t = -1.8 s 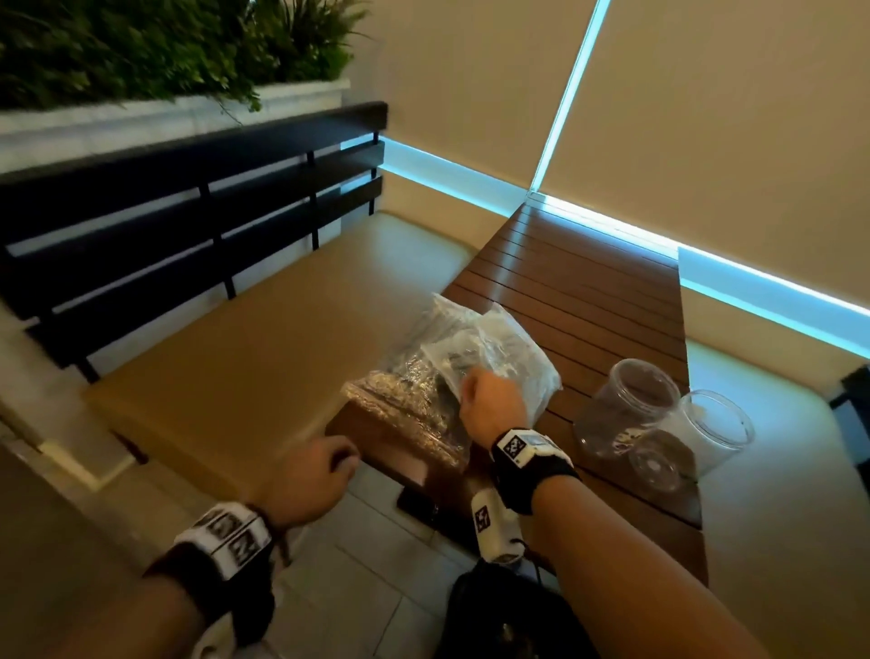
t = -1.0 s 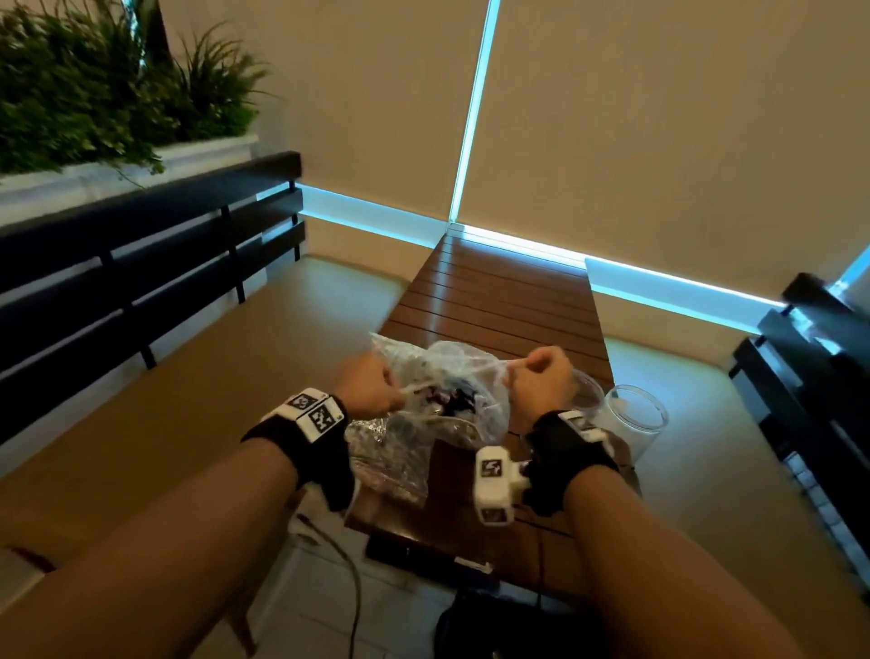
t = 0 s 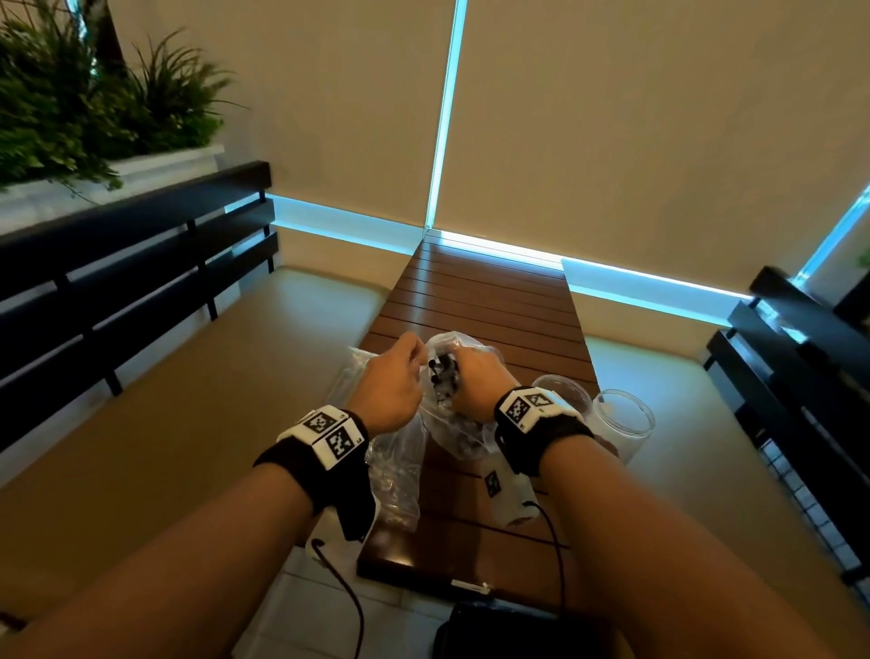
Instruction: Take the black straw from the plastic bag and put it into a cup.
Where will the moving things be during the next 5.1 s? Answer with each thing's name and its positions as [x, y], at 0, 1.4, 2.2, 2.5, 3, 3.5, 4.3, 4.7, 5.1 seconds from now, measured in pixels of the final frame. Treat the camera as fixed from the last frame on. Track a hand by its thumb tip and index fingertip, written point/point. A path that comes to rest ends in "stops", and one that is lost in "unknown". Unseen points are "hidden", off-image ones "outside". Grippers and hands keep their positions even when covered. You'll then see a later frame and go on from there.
clear plastic bag of black straws: [449, 405] [469, 421] [473, 447] [466, 434] [464, 431] [468, 420] stops
small bunch of wrapped black straws: hidden [490, 380] [503, 388] [528, 342] [574, 303] [660, 276] [559, 387] [548, 395] [547, 394]
left hand: [414, 363]/[423, 365] [493, 384]/[466, 329] [460, 439]/[476, 369] [480, 411]/[506, 369] [469, 400]/[480, 380] [458, 398]/[466, 372] stops
right hand: [443, 391]/[437, 358] [471, 385]/[474, 382] [466, 385]/[462, 379] [495, 331]/[499, 325] [570, 225]/[570, 250] [692, 176]/[681, 212] [542, 345]/[553, 358] [558, 355]/[545, 354] [547, 353]/[539, 366]

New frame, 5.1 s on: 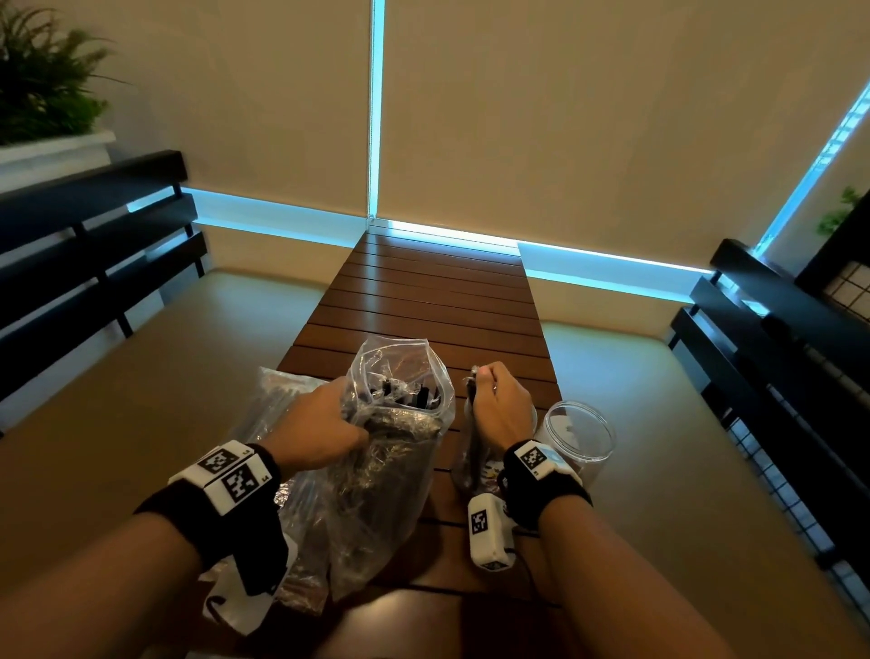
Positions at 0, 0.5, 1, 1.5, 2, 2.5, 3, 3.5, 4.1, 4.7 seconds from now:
clear plastic bag of black straws: [383, 462] [381, 468] [382, 482] [373, 486] [371, 492] [369, 484] [376, 464] [380, 471] [307, 400] [307, 400]
small bunch of wrapped black straws: [477, 428] [491, 415] stops
bunch of wrapped black straws: hidden hidden hidden [389, 405] [385, 389] [396, 369] [431, 316] [521, 245] [511, 276] [507, 302]
left hand: [362, 437]/[375, 401] [361, 441]/[376, 397] [368, 457]/[385, 403] [358, 457]/[375, 406] [384, 460]/[386, 406] [384, 444]/[392, 404] [410, 406]/[370, 314] [441, 434]/[406, 330] [542, 321]/[517, 305] [536, 327]/[520, 335]
right hand: [483, 367]/[476, 383] [425, 375]/[400, 363] [391, 416]/[390, 388] [377, 418]/[383, 413] [371, 365]/[371, 368] [384, 335]/[388, 331] [451, 236]/[452, 230] [570, 158]/[576, 146] [531, 204]/[535, 197] [548, 239]/[558, 219]

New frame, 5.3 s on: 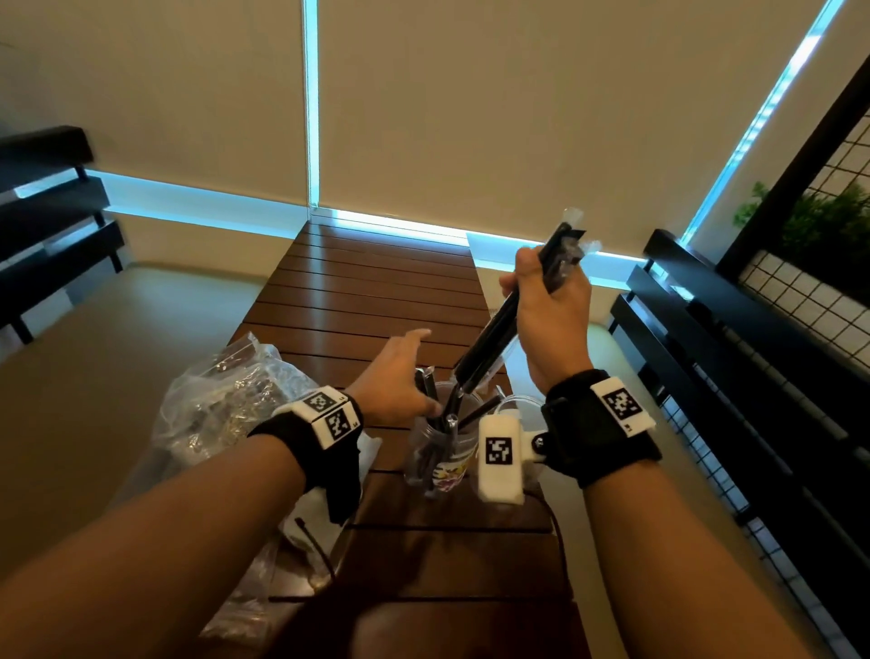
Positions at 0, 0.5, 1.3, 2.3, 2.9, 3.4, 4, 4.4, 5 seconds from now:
clear plastic bag of black straws: [231, 414] [231, 414] [231, 414] [231, 414] [231, 414] [266, 448] [251, 449] [278, 462] [281, 476]
bunch of wrapped black straws: [506, 323] [444, 383] [428, 416] [418, 423] [374, 418] stops
left hand: [444, 414]/[431, 329] [437, 427]/[435, 359] [436, 424]/[425, 349] [424, 419]/[419, 359] [327, 387]/[339, 372] [200, 378]/[188, 393] [240, 341]/[254, 352] [289, 385]/[295, 375] [272, 386]/[291, 373]
right hand: [522, 244]/[517, 257] [434, 353]/[451, 344] [474, 329]/[477, 339] [457, 384]/[440, 368] [453, 361]/[450, 338] [289, 361]/[270, 356] [293, 398]/[277, 363] [299, 402]/[300, 386] [279, 399]/[280, 387]

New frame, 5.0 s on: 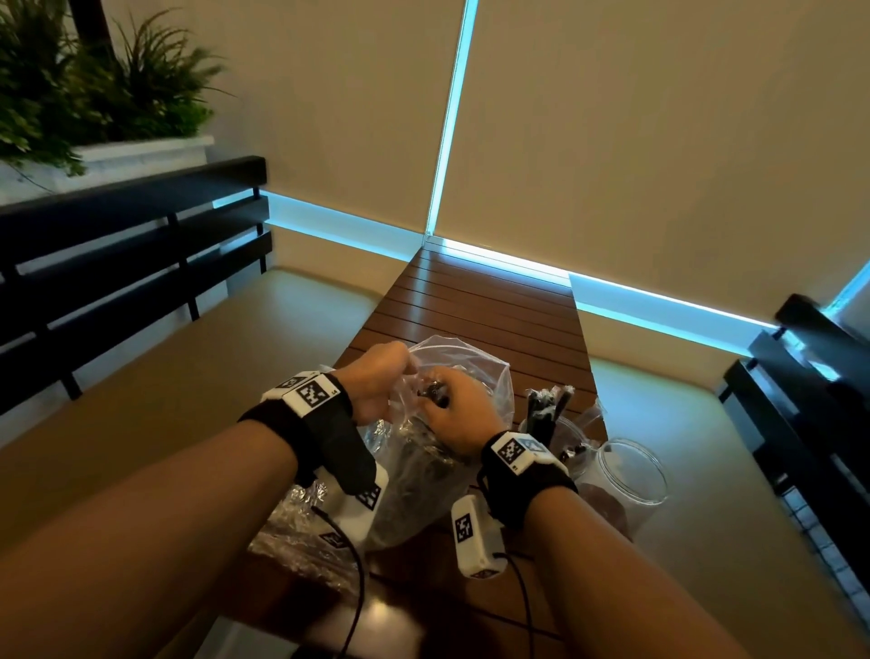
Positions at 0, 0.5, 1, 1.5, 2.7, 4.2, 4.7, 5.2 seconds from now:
clear plastic bag of black straws: [428, 455] [409, 462] [415, 461] [415, 466] [426, 460] [432, 441] [413, 443] [422, 423]
bunch of wrapped black straws: [435, 397] [438, 367] [428, 363] [443, 373] [467, 387] [529, 336] [502, 343] [640, 255]
left hand: [412, 383]/[427, 374] [459, 407]/[450, 368] [436, 381]/[434, 385] [428, 401]/[449, 389] [452, 365]/[463, 365] [439, 368]/[440, 364] [443, 382]/[434, 382] [419, 357]/[416, 355]
right hand: [412, 395]/[413, 386] [423, 333]/[428, 328] [413, 367]/[435, 335] [429, 359]/[434, 346] [443, 371]/[449, 364] [554, 268]/[555, 276] [528, 282]/[534, 284] [681, 176]/[686, 176]

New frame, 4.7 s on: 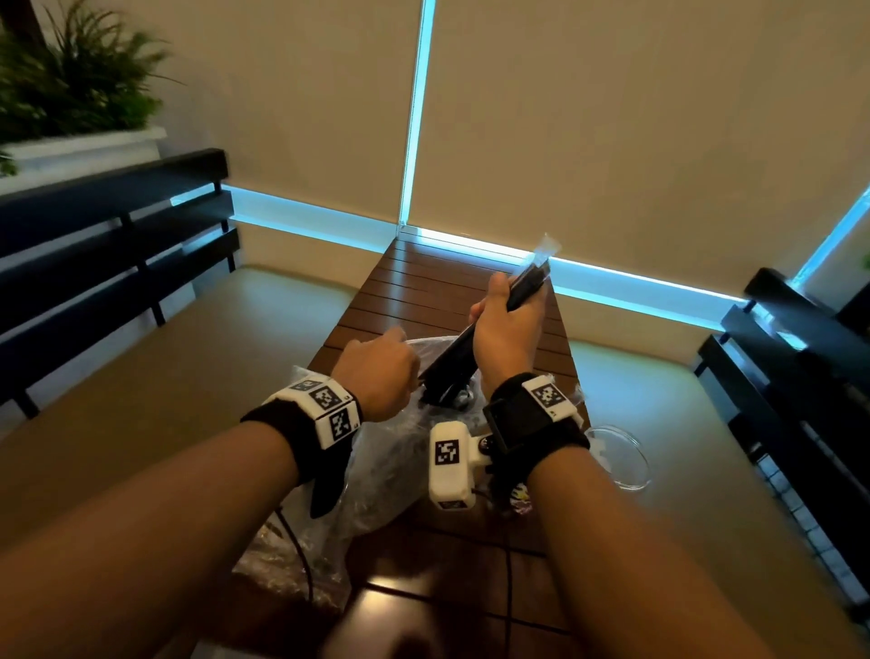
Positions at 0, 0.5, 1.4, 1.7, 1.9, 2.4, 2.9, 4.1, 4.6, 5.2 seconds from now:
clear plastic bag of black straws: [387, 448] [396, 427] [451, 459] stops
bunch of wrapped black straws: [476, 337] [613, 238] [498, 327] [518, 300] [545, 295] [542, 290] [464, 277] [422, 206] [583, 272] [584, 352]
left hand: [417, 380]/[409, 381] [391, 356]/[389, 354] [515, 341]/[506, 325] [537, 311]/[532, 295] [559, 307]/[555, 301] [595, 292]/[558, 308] [483, 290]/[480, 277] [468, 182]/[458, 198] [639, 250]/[597, 279] [638, 339]/[610, 350]
right hand: [499, 272]/[506, 273] [651, 153]/[656, 153] [661, 193]/[595, 203] [662, 242]/[591, 240] [614, 249]/[585, 246] [552, 318]/[541, 311] [682, 271]/[695, 260] [445, 343]/[449, 314] [550, 406]/[582, 368] [548, 397]/[562, 386]

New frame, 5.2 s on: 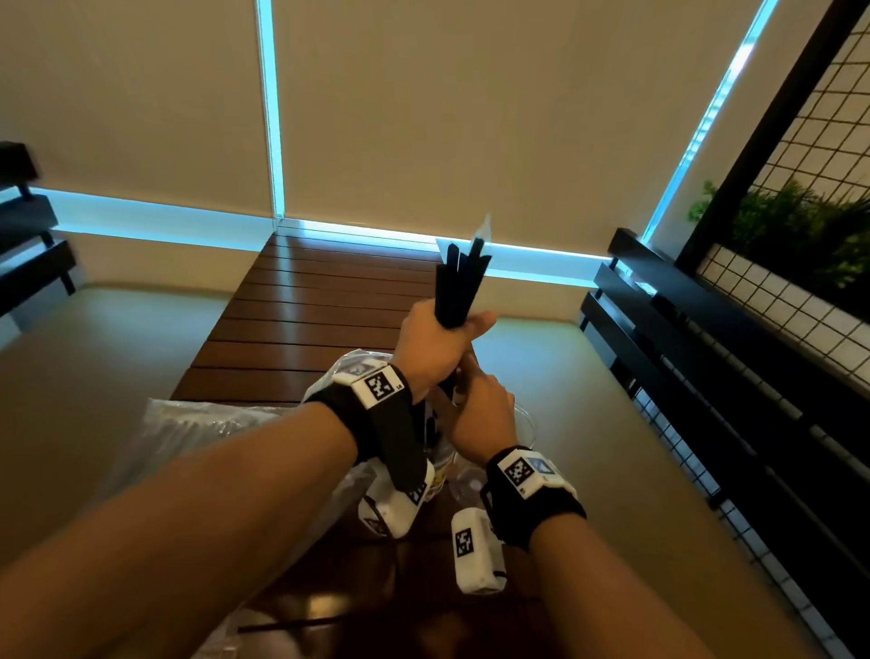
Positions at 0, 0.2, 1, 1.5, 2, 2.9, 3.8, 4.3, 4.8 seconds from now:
clear plastic bag of black straws: [333, 469] [333, 469] [333, 469] [333, 469] [333, 469] [274, 498] [250, 486] [238, 505] [255, 472]
bunch of wrapped black straws: [449, 333] [449, 287] [449, 373] [412, 407] [412, 404] stops
bunch of wrapped black straws: hidden hidden hidden hidden hidden hidden [273, 407] [258, 419] [272, 395]
left hand: [496, 312]/[477, 326] [493, 271]/[479, 288] [458, 381]/[461, 389] [430, 357]/[447, 331] [318, 275]/[296, 252] [299, 400]/[307, 405] [253, 413]/[237, 402] [222, 404]/[224, 406] [243, 373]/[256, 357]
right hand: [427, 383]/[439, 370] [423, 396]/[441, 372] [436, 305]/[446, 275] [433, 361]/[429, 369] [381, 349]/[378, 353] [320, 397]/[329, 404] [266, 434]/[268, 376] [248, 459]/[258, 457] [242, 400]/[252, 398]

